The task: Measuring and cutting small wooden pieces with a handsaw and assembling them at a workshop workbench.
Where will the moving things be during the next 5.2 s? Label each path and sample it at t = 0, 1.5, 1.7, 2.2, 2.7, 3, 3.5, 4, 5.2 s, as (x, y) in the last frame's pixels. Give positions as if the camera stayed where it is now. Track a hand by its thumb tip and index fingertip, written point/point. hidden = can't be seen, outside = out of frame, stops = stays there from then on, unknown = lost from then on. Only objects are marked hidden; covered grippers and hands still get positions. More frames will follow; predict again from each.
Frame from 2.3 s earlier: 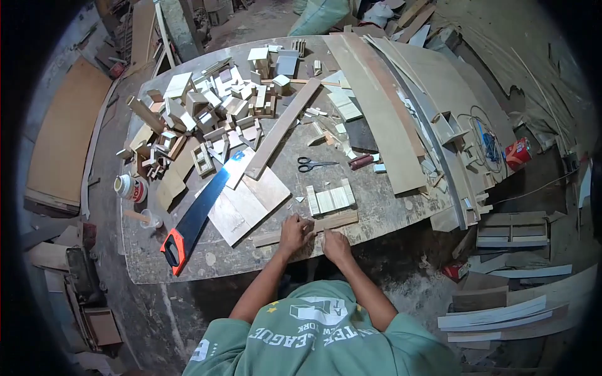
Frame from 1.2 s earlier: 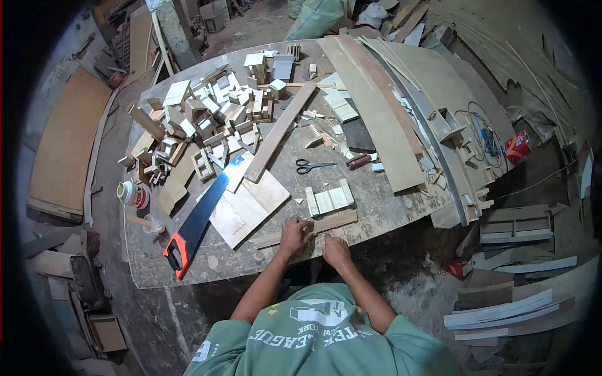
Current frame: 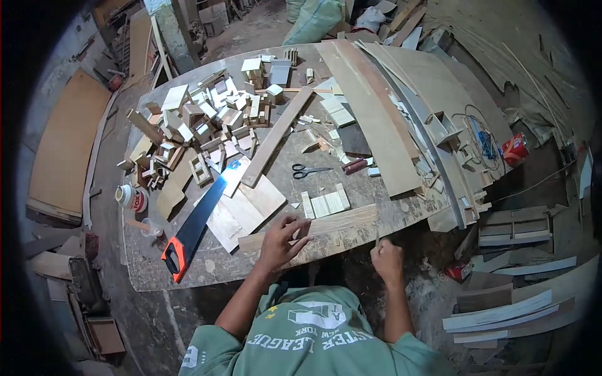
narrow wooden strip: (309, 228) (343, 223) (366, 220) (420, 213) (408, 216) (367, 254) (279, 347) (213, 342) (133, 281)
orange-handled handsaw: (195, 224) (195, 224) (195, 224) (195, 224) (195, 224) (195, 224) (195, 224) (195, 224) (188, 238)
small metal ruler: (377, 230) (414, 232) (429, 222) (466, 178) hidden hidden hidden hidden hidden
left hand: (309, 240)/(308, 222) (344, 234)/(341, 219) (364, 229)/(360, 217) (421, 218)/(415, 211) (413, 221)/(404, 213) (372, 260)/(362, 252) (284, 351)/(273, 348) (215, 342)/(208, 338) (135, 288)/(135, 281)
right hand: (378, 248)/(381, 250) (415, 237)/(415, 237) (429, 225)/(429, 223) (465, 180)/(465, 178) (452, 169)/(450, 168) (392, 204)/(392, 205) (281, 302)/(280, 299) (209, 261)/(208, 257) (173, 267)/(178, 262)

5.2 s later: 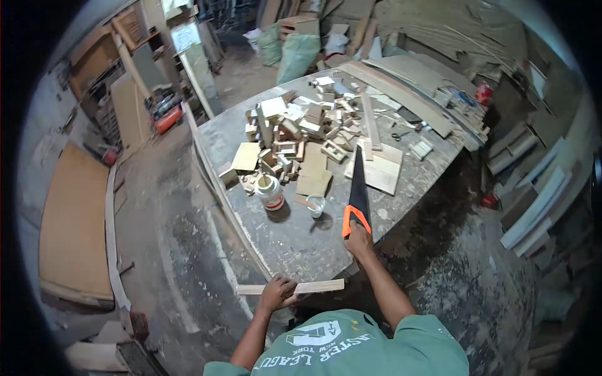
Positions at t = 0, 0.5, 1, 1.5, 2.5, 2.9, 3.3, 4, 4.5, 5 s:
narrow wooden strip: (292, 288) (287, 291) (296, 263) (306, 261) (311, 267) (317, 273) (321, 275) (316, 262) (299, 252) (293, 253)
orange-handled handsaw: (358, 196) (390, 270) (351, 328) (326, 342) (327, 335) (337, 354) (339, 362) (346, 356) (313, 320) (302, 301)
left hand: (295, 296)/(296, 284) (288, 298)/(292, 288) (293, 268)/(301, 262) (303, 269)/(313, 264) (304, 272)/(316, 264) (307, 275)/(320, 267) (311, 276)/(325, 268) (310, 267)/(320, 261) (308, 281)/(325, 270) (310, 285)/(321, 278)
right hand: (347, 235)/(351, 227) (365, 316)/(372, 313) (325, 343)/(328, 343) (298, 350)/(296, 355) (284, 347)/(282, 352) (276, 365)/(276, 369) (279, 374)/outside (288, 371)/(284, 375) (283, 327)/(281, 332) (271, 312)/(272, 317)

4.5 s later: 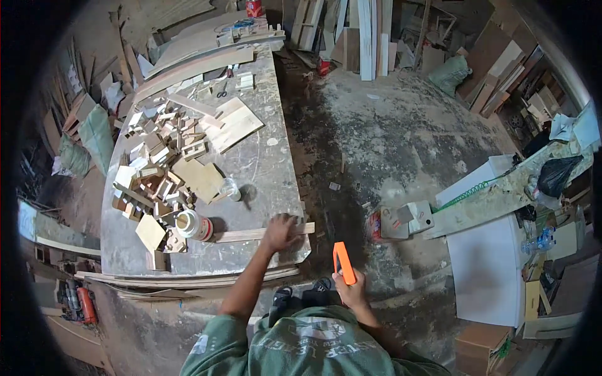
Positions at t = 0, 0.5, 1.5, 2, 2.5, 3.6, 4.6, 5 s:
orange-handled handsaw: (339, 243) (316, 246) (316, 250) (316, 253) (317, 254) (318, 265) stops
left hand: (297, 238)/(293, 217) (301, 238)/(299, 226) stops
right hand: (335, 275)/(339, 279) (314, 281)/(320, 283) (314, 288)/(320, 290) (313, 290)/(319, 292) (315, 291)/(319, 294) (315, 302)/(318, 302) stops

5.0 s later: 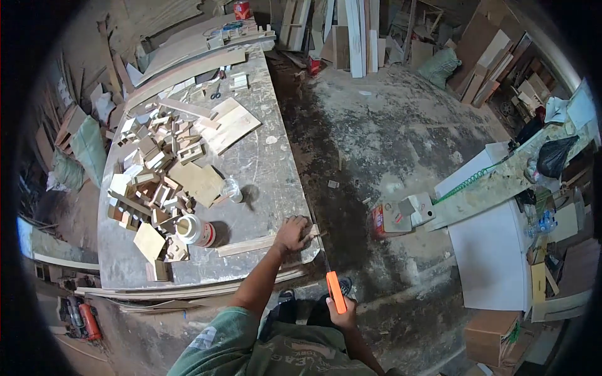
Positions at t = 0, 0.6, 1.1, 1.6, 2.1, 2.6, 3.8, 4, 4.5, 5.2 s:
left hand: (312, 237)/(305, 224) (312, 237)/(307, 224) (311, 237)/(306, 224) (310, 235)/(306, 222) (312, 235)/(307, 221) (310, 235)/(306, 222) (312, 235)/(305, 222) (310, 235)/(304, 222) (307, 216)/(296, 206) (301, 211)/(288, 201)
right hand: (328, 299)/(333, 303) (325, 295)/(332, 300) (324, 299)/(330, 304) (331, 299)/(336, 302) (332, 300)/(337, 303) (328, 300)/(333, 302) (329, 302)/(336, 307) (335, 310)/(342, 315) (337, 309)/(345, 315) (334, 305)/(339, 305)

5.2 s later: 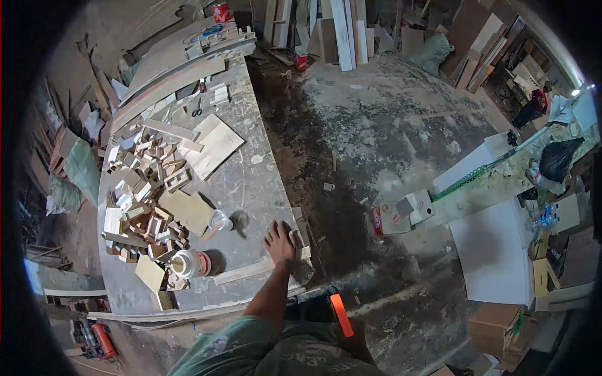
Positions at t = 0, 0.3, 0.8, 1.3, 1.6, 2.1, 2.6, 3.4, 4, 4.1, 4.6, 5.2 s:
right hand: (331, 327)/(336, 325) (324, 327)/(328, 321) (319, 322)/(326, 321) (320, 320)/(326, 321) (325, 329)/(332, 328) (321, 334)/(328, 330) (318, 327)/(327, 325) (312, 319)/(324, 321) (332, 334)/(340, 338) (331, 337)/(339, 340) (316, 324)/(327, 325) (326, 321)/(334, 325)

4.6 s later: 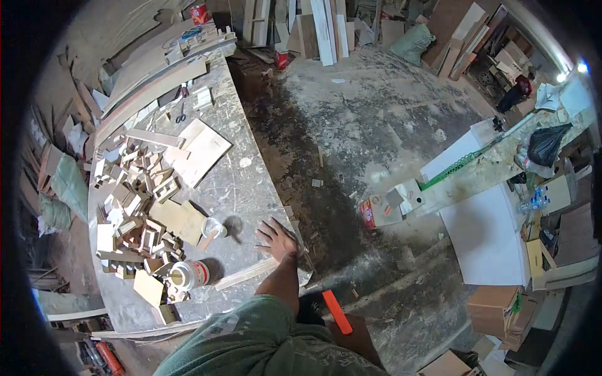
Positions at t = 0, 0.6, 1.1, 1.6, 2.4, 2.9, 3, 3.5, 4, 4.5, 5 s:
orange-handled handsaw: (322, 282) (325, 278) (316, 264) (316, 264) (312, 257) (308, 258) (311, 255) stops
pale square sheet: (148, 288) (148, 288) (148, 288) (148, 288) (148, 288) (148, 288) (148, 288) (148, 288) (148, 288) (149, 284) (131, 281)
right hand: (323, 323)/(332, 323) (332, 319)/(340, 322) (322, 303)/(330, 304) (322, 306)/(328, 307) (317, 297)/(325, 301) (314, 293)/(322, 297) (317, 291)/(324, 296) (322, 289)/(328, 292) stops

